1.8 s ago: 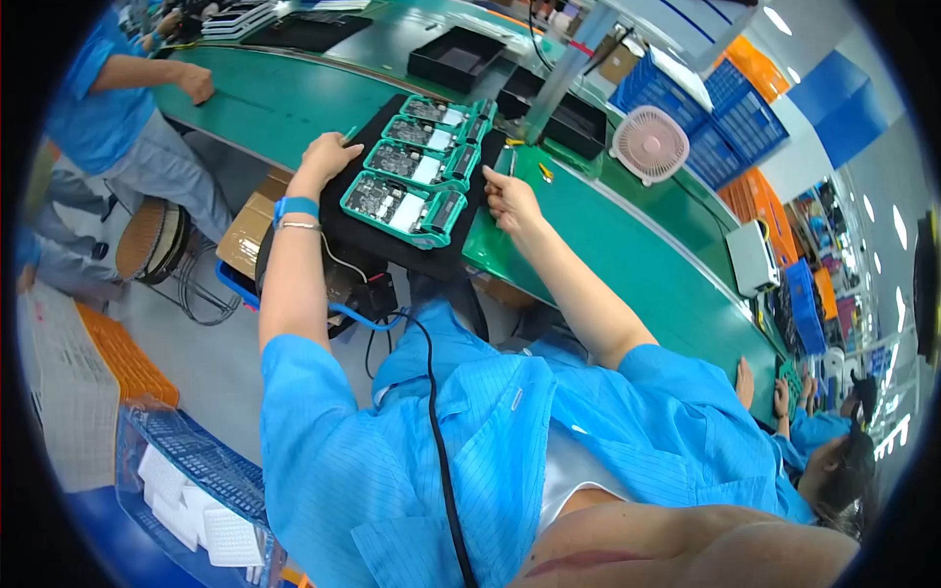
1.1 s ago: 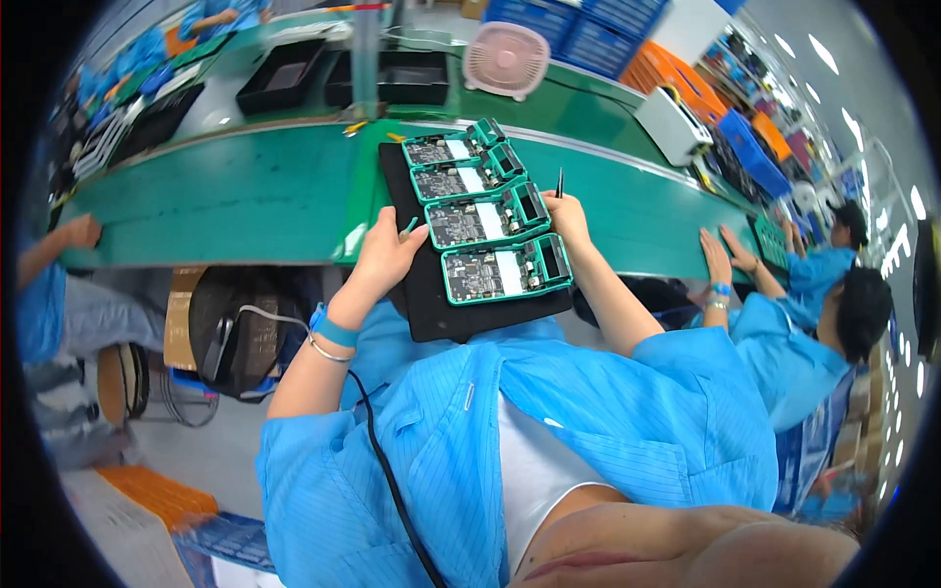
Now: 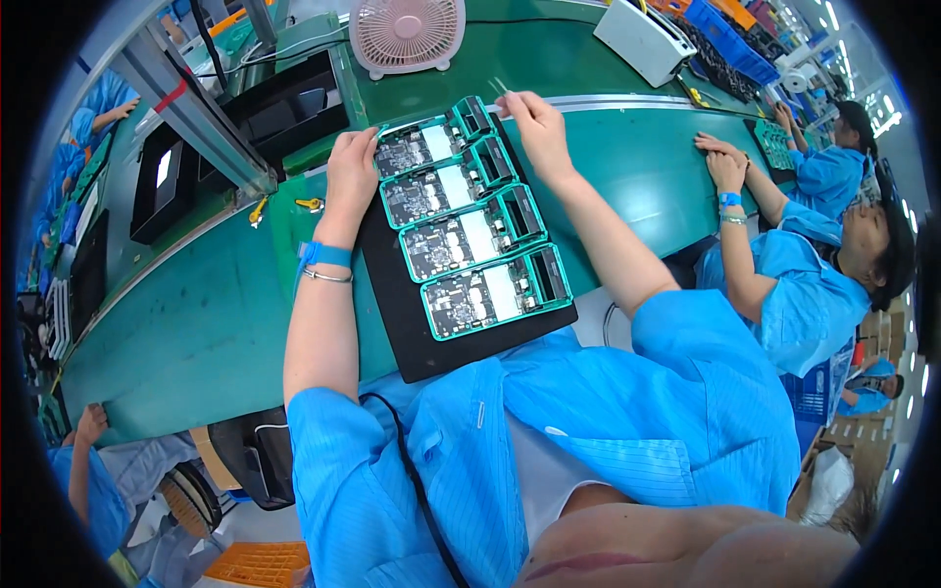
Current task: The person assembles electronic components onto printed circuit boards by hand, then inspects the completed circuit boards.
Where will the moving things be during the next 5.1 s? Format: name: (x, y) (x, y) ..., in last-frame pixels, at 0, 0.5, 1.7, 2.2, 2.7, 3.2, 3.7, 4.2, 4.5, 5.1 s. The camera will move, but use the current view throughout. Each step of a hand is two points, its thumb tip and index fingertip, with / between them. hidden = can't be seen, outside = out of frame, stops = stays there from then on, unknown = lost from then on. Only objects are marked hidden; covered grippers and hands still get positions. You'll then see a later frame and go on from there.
metal tweezers: (504, 91) (396, 130) (385, 139) (385, 140) (385, 140) (388, 140) (414, 191) (410, 205) stops
small green plastic pry stick: (379, 129) (373, 141) hidden hidden hidden hidden (383, 205) hidden hidden hidden
right hand: (508, 96)/(499, 103) (406, 125)/(415, 116) (395, 141)/(408, 128) (395, 143)/(406, 129) (396, 144)/(408, 129) (397, 146)/(412, 130) (426, 187)/(437, 172) (419, 203)/(434, 189) stops

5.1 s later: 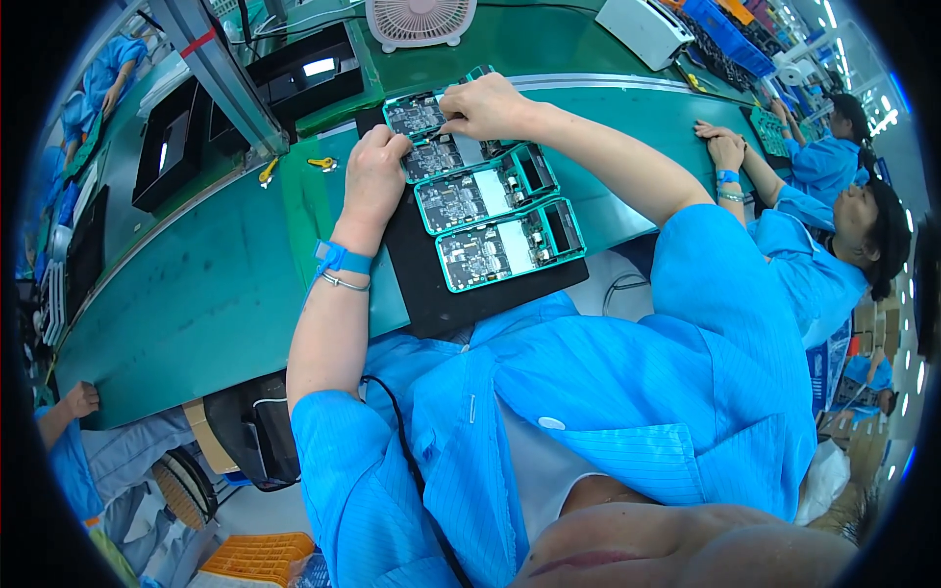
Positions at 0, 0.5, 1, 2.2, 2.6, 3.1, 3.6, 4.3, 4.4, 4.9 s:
metal tweezers: (437, 132) (435, 129) (440, 131) (479, 167) (479, 173) (475, 179) stops
left hand: (399, 154)/(405, 150) (403, 148)/(403, 147) (404, 154)/(412, 148) (444, 186)/(447, 182) (445, 192)/(450, 186) (436, 202)/(446, 196) (438, 193)/(440, 189) (430, 204)/(441, 196) stops
right hand: (446, 132)/(462, 119) (446, 130)/(456, 116) (453, 133)/(465, 120) (492, 164)/(505, 148) (492, 169)/(509, 157) (485, 179)/(499, 164) (486, 172)/(501, 160) (479, 178)/(492, 164) stops

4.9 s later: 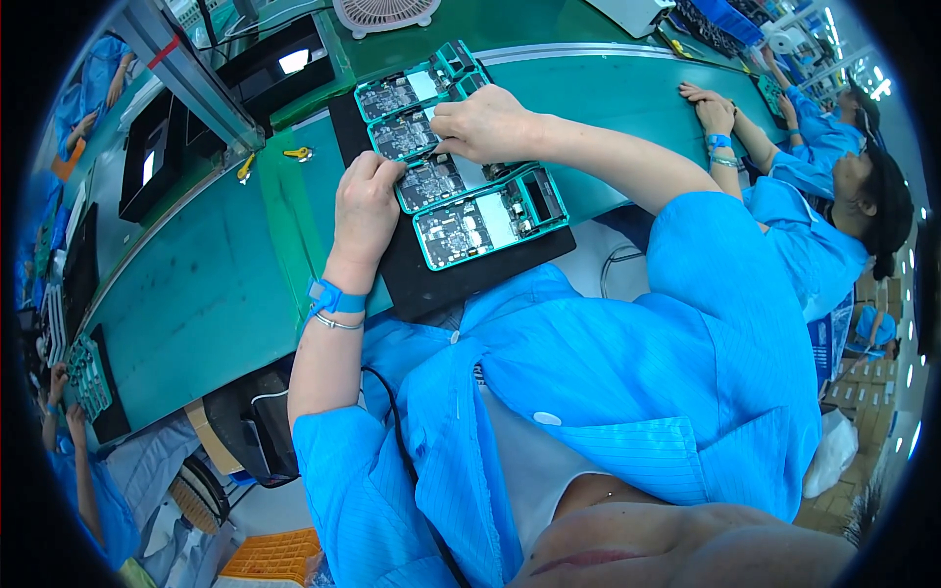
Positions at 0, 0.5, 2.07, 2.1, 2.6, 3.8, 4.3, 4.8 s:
metal tweezers: (432, 150) (430, 153) (473, 179) (477, 183) (474, 208) (472, 200) (478, 203) (555, 104)
small green plastic pry stick: hidden hidden (437, 209) (440, 211) (454, 221) hidden hidden (416, 228)
left hand: (393, 178)/(400, 172) (394, 179)/(401, 172) (422, 216)/(427, 212) (425, 221)/(430, 217) (434, 238)/(445, 225) (437, 232)/(447, 220) (444, 235)/(456, 224) (406, 246)/(404, 213)
right hand: (442, 151)/(450, 133) (439, 151)/(451, 133) (474, 182)/(487, 165) (478, 188)/(491, 170) (488, 205)/(503, 189) (488, 203)/(495, 185) (494, 204)/(502, 187) (557, 118)/(553, 107)

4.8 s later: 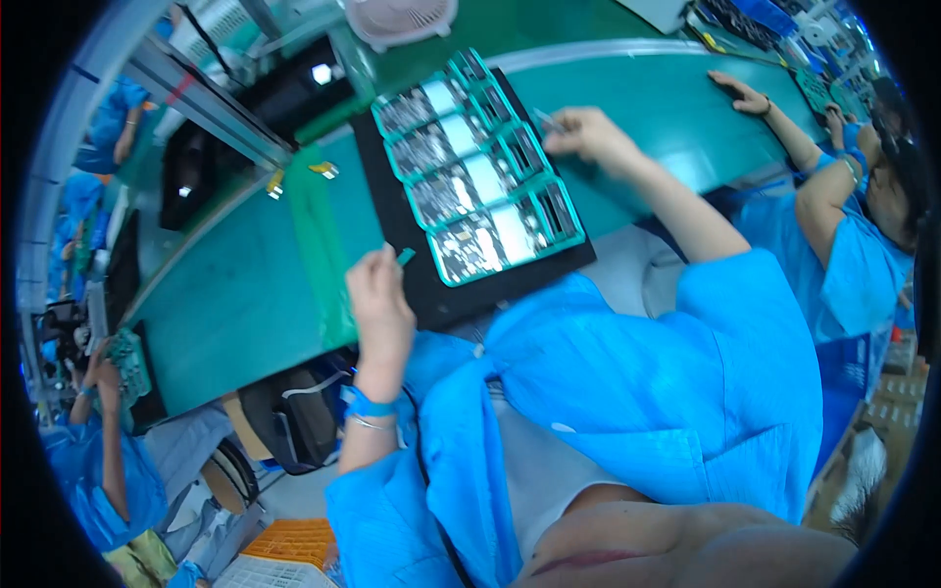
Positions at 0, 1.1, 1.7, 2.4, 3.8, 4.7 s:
metal tweezers: (545, 122) (787, 72) (305, 354) (362, 249) (361, 232) (353, 227)
small green plastic pry stick: (403, 257) hidden hidden hidden (493, 376) (482, 369)
left hand: (394, 273)/(389, 245) (608, 346)/(605, 301) (527, 417)/(507, 383) (527, 406)/(498, 380) (490, 384)/(478, 386) (472, 378)/(466, 379)
right hand: (547, 138)/(546, 125) (764, 74)/(766, 77) (321, 353)/(324, 335) (362, 261)/(375, 243) (359, 240)/(371, 224) (352, 237)/(363, 221)

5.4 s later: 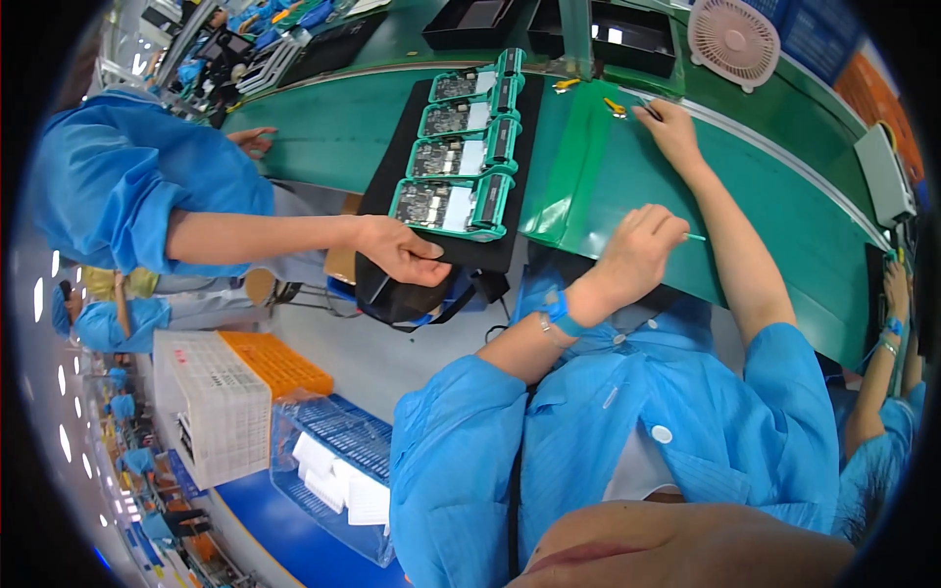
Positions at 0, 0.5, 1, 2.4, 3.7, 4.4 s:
black tray of four green-cased circuit boards: (456, 162) (455, 158) (511, 175) (734, 199) (717, 208) (717, 208)
metal tweezers: (648, 109) (552, 135) (599, 129) (820, 123) (752, 84) (746, 87)
small green plastic pry stick: (694, 237) (379, 137) (410, 168) (749, 84) hidden hidden
left hand: (678, 240)/(680, 235) (374, 145)/(371, 143) (430, 177)/(415, 184) (744, 83)/(743, 79) (736, 83)/(738, 82) (734, 85)/(736, 84)
right hand: (634, 110)/(648, 118) (530, 148)/(526, 159) (575, 140)/(585, 153) (817, 122)/(808, 124) (761, 91)/(770, 90) (754, 94)/(764, 92)

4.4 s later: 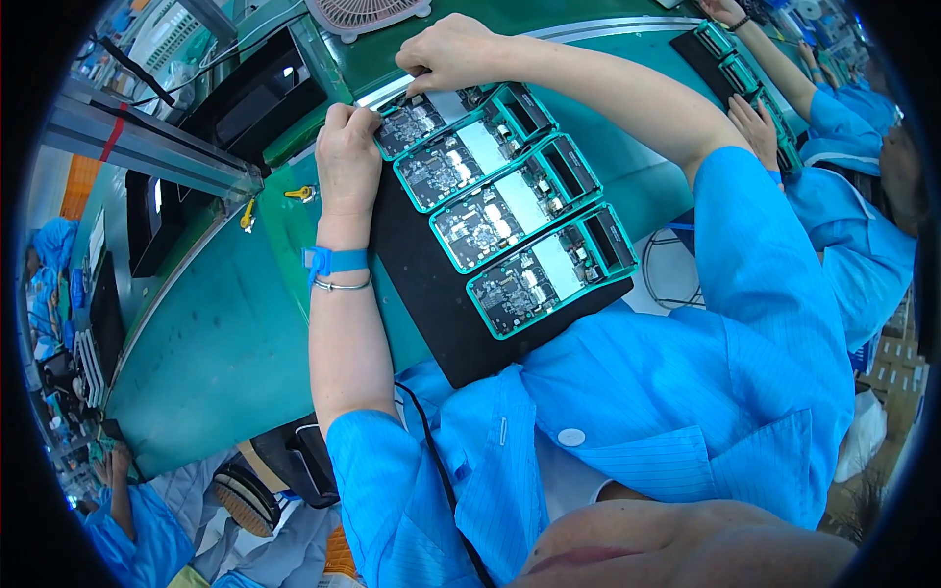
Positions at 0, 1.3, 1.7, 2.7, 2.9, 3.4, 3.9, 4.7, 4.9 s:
metal tweezers: (394, 97) (449, 111) (469, 167) (462, 181) (464, 181) (472, 197) (523, 263) stops
small green plastic pry stick: hidden (415, 166) (455, 189) (448, 200) (450, 201) (477, 241) (505, 284) (511, 281) (514, 278)
left hand: (372, 124)/(373, 121) (411, 168)/(409, 166) (438, 196)/(440, 195) (430, 210)/(435, 209) (433, 211)/(437, 209) (445, 232)/(449, 229) (487, 293)/(494, 290) stops
right hand: (412, 95)/(425, 72) (455, 122)/(478, 94) (485, 162)/(508, 133) (474, 174)/(488, 146) (479, 174)/(495, 145) (488, 193)/(504, 163) (541, 257)/(566, 227) (541, 258)/(552, 230) (544, 253)/(552, 227)

